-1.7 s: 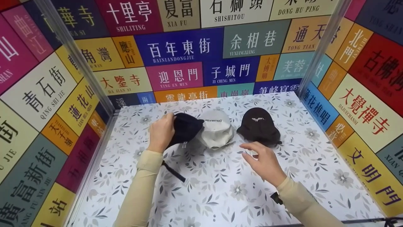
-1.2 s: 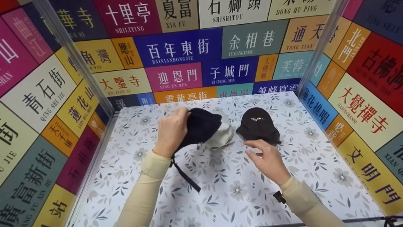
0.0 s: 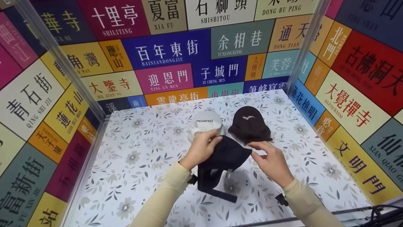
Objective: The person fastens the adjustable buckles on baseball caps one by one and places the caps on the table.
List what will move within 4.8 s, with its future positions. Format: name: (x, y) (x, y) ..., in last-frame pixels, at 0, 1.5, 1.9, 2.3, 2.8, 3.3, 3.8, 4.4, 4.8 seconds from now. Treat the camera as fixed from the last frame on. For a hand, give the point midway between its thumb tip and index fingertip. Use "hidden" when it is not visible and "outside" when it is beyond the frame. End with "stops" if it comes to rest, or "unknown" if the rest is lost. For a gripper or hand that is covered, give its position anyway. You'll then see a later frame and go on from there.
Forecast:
dark navy baseball cap: (222, 156) (218, 156) (217, 157) (215, 157) (214, 159) (214, 159) (217, 157) (212, 154) (213, 153)
left hand: (223, 136) (220, 135) (219, 134) (218, 134) (221, 136) (221, 135) (221, 135) (237, 167) (242, 166)
right hand: (254, 146) (225, 170) (224, 172) (227, 168) (233, 161) (235, 157) (237, 151) (238, 143) (239, 142)

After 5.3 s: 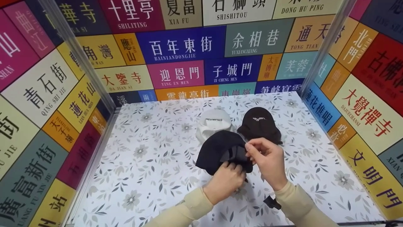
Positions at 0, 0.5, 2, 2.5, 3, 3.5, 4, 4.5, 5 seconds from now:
dark navy baseball cap: (222, 151) (222, 151) (223, 150) (222, 148) (223, 148) (222, 146) (215, 137) stops
left hand: (245, 172) (250, 172) (241, 149) (238, 145) (233, 136) (232, 124) (231, 114) (229, 113) (228, 114)
right hand: (250, 143) (251, 141) (248, 143) (244, 141) (238, 131) (232, 118) (232, 110) stops

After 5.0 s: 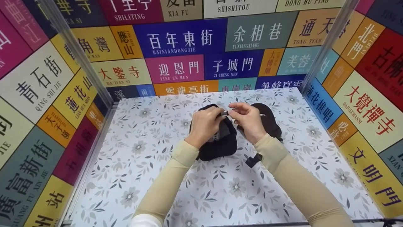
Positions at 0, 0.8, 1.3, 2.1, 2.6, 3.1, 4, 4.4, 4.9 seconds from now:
right hand: (233, 106) (229, 109) (229, 110) (230, 111) stops

